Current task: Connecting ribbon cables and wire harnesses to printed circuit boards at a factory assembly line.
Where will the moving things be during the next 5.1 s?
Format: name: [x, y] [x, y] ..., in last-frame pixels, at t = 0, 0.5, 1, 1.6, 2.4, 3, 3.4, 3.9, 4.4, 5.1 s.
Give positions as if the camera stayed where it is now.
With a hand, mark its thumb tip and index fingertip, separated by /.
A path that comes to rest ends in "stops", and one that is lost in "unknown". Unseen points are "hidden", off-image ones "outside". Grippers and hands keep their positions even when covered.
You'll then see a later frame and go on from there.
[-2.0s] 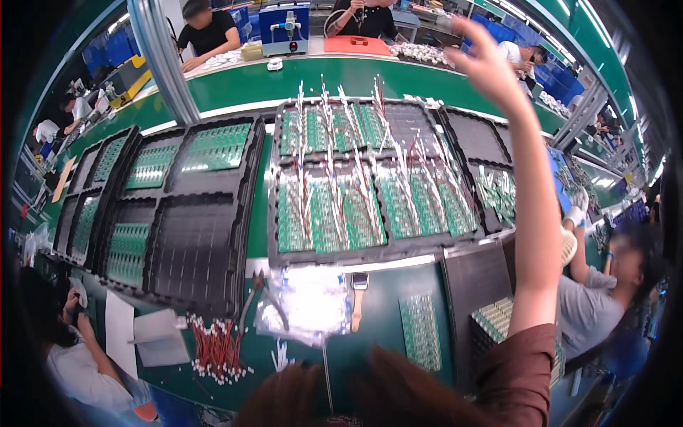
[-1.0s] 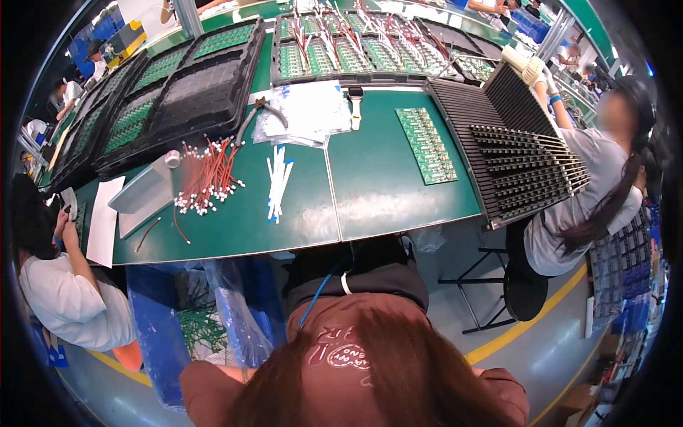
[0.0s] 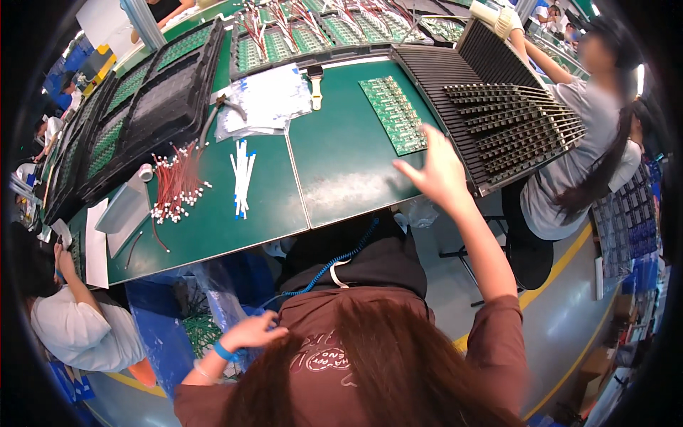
green circuit board panel: [394, 113] [368, 156] [331, 170] [326, 165] stops
bunch of white ribbon cables with blue tips: [242, 179] [242, 179] [242, 179] [242, 179] [238, 168] [295, 192] [342, 200] [339, 198] [344, 199] [346, 208]
right hand: [398, 166]/[422, 133] [369, 190]/[401, 139] [385, 154]/[398, 130] [409, 150]/[410, 144] [410, 153]/[410, 149] [365, 199]/[361, 187] [340, 218]/[349, 213] [342, 211]/[356, 210] [341, 212]/[351, 210] [347, 207]/[347, 205]

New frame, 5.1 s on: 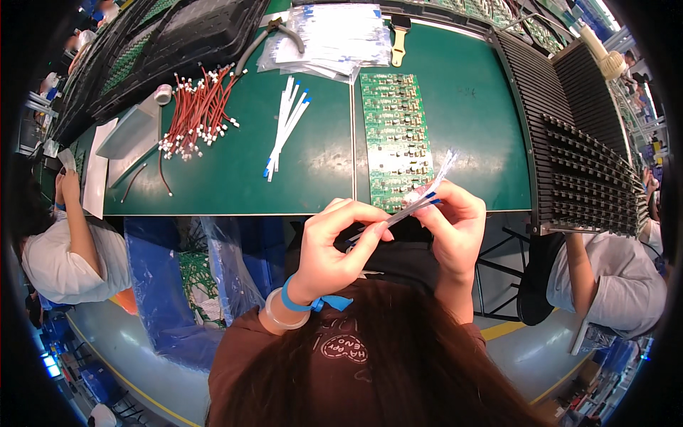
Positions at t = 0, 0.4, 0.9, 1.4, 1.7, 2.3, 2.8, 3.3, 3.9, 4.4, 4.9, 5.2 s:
bunch of white ribbon cables with blue tips: [411, 205] [422, 204] [394, 227] [391, 227] [392, 232] [391, 230] [391, 229] [398, 226] [398, 227] [404, 213] [409, 207] [411, 205]
left hand: [379, 227]/[385, 223] [380, 231]/[385, 228] [373, 215]/[380, 216] [381, 219]/[391, 222] [385, 223]/[393, 226] [388, 221]/[395, 222] [384, 229]/[389, 225] [385, 239]/[402, 238] [388, 246]/[400, 245] [382, 248]/[400, 248] [380, 274]/[398, 239] [383, 292]/[396, 253]
right hand: [413, 206]/[415, 202] [440, 187]/[440, 184] [413, 240]/[410, 239] [409, 242]/[398, 246] [414, 246]/[400, 250] [413, 244]/[402, 243] [396, 229]/[407, 212] [394, 229]/[409, 226] [394, 223]/[409, 220] [395, 220]/[408, 220] [399, 217]/[410, 218] [401, 215]/[413, 217]

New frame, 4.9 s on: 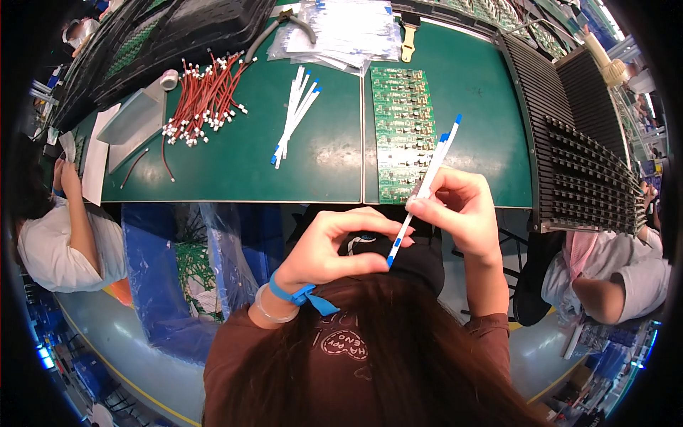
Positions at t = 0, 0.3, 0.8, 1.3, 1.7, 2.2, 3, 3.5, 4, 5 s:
bunch of white ribbon cables with blue tips: [422, 195] [423, 194] [424, 193] [428, 193] [422, 199] [423, 191] [421, 194] [424, 189] [428, 185] [410, 180]
left hand: [390, 262]/[408, 227] [391, 282]/[406, 242] [392, 269]/[402, 250] [386, 265]/[398, 240] [394, 250]/[413, 245] [395, 245]/[403, 244] [391, 275]/[398, 253] [392, 264]/[395, 251] [393, 257]/[401, 238] [383, 222]/[392, 233]
right hand: [410, 205]/[421, 208] [412, 203]/[424, 207] [413, 204]/[425, 209] [414, 211]/[420, 210] [408, 227]/[418, 223] [406, 220]/[417, 220] [408, 216]/[414, 216] [408, 223]/[414, 223] [406, 227]/[415, 222] [398, 213]/[405, 214]

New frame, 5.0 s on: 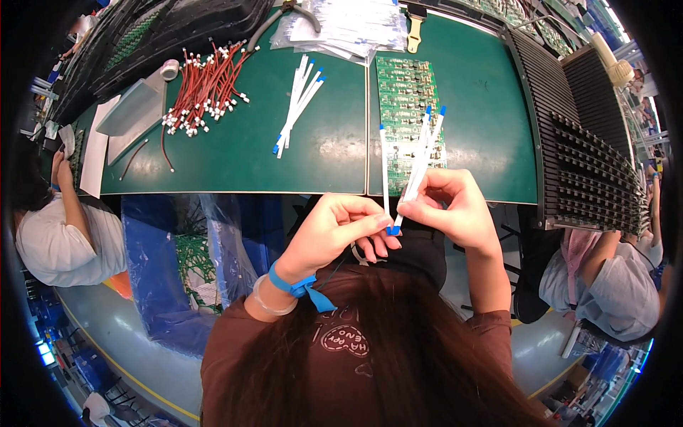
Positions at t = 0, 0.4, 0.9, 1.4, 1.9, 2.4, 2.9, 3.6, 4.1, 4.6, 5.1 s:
bunch of white ribbon cables with blue tips: [414, 173] [397, 172] [396, 170] [409, 161] [390, 150] [398, 155] [392, 157] [395, 157] [381, 154] [381, 144] [422, 156]
left hand: [386, 215]/[394, 227] [385, 218]/[391, 223] [381, 226]/[378, 226] [383, 224]/[391, 219] [376, 212]/[379, 207] [377, 211]/[379, 207] [378, 210]/[381, 204] [382, 210]/[385, 209] [378, 205]/[381, 201] [373, 204]/[374, 198] [385, 207]/[382, 201]
right hand: [401, 206]/[408, 208] [390, 207]/[403, 206] [387, 211]/[392, 208] [390, 214]/[401, 209] [387, 208]/[398, 200] [390, 204]/[398, 198] [395, 199]/[403, 193] [393, 200]/[402, 193] [397, 194]/[411, 196] [439, 180]/[468, 156] [406, 213]/[415, 200]

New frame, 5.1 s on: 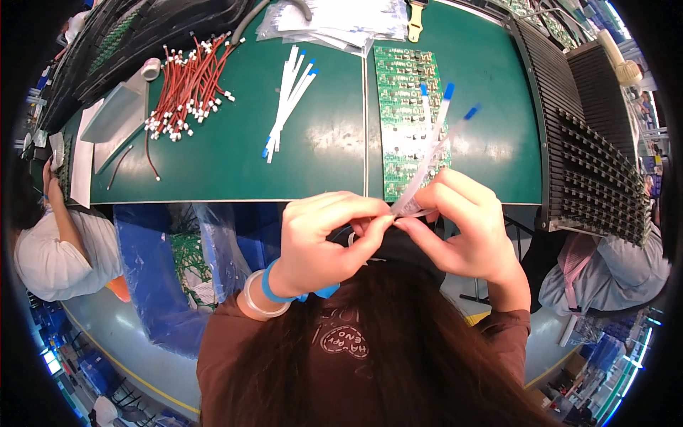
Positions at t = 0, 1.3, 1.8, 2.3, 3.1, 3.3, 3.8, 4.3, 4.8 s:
bunch of white ribbon cables with blue tips: [427, 160] [466, 189] [465, 187] [467, 184] [474, 187] [473, 188] [476, 188] [476, 187] [471, 184]
left hand: [386, 216]/[383, 210] [415, 195]/[404, 206] [419, 195]/[409, 208] [421, 197]/[411, 208] [423, 197]/[411, 208] [423, 199]/[412, 208] [426, 199]/[415, 208] [426, 198]/[415, 206] [415, 195]/[408, 203]
right hand: [408, 222]/[418, 209] [441, 56]/[442, 48] [442, 59]/[438, 50] [447, 56]/[442, 50] [447, 58]/[444, 47] [444, 58]/[441, 49] [445, 59]/[439, 50] stops

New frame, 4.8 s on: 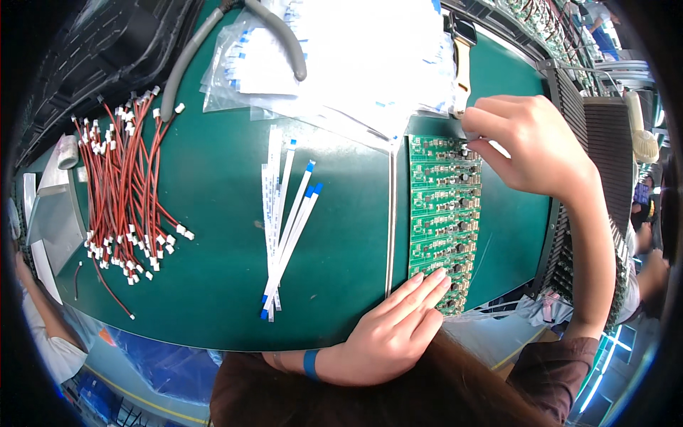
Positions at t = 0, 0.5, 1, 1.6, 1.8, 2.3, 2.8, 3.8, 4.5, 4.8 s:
bunch of white ribbon cables with blue tips: [486, 311] [478, 306] [433, 242] [423, 238] [441, 242] [449, 249] [455, 253] [485, 337] [496, 337] [501, 332]
single white ribbon cable with blue tips: [498, 148] [498, 133] [525, 123] stops
left hand: [428, 315]/[420, 322] [427, 309]/[425, 313] [415, 303]/[409, 304] [415, 308]/[407, 311] [416, 308]/[410, 310] [409, 305]/[406, 305] [412, 303]/[411, 302] [432, 313]/[441, 306] [440, 318]/[443, 308] [441, 319]/[444, 309]
right hand: [484, 147]/[487, 133] [489, 149]/[487, 126] [440, 304]/[453, 285] [447, 301]/[452, 295] [450, 304]/[455, 294] [508, 286]/[538, 268] [443, 305]/[449, 298] [480, 166]/[489, 160] stops

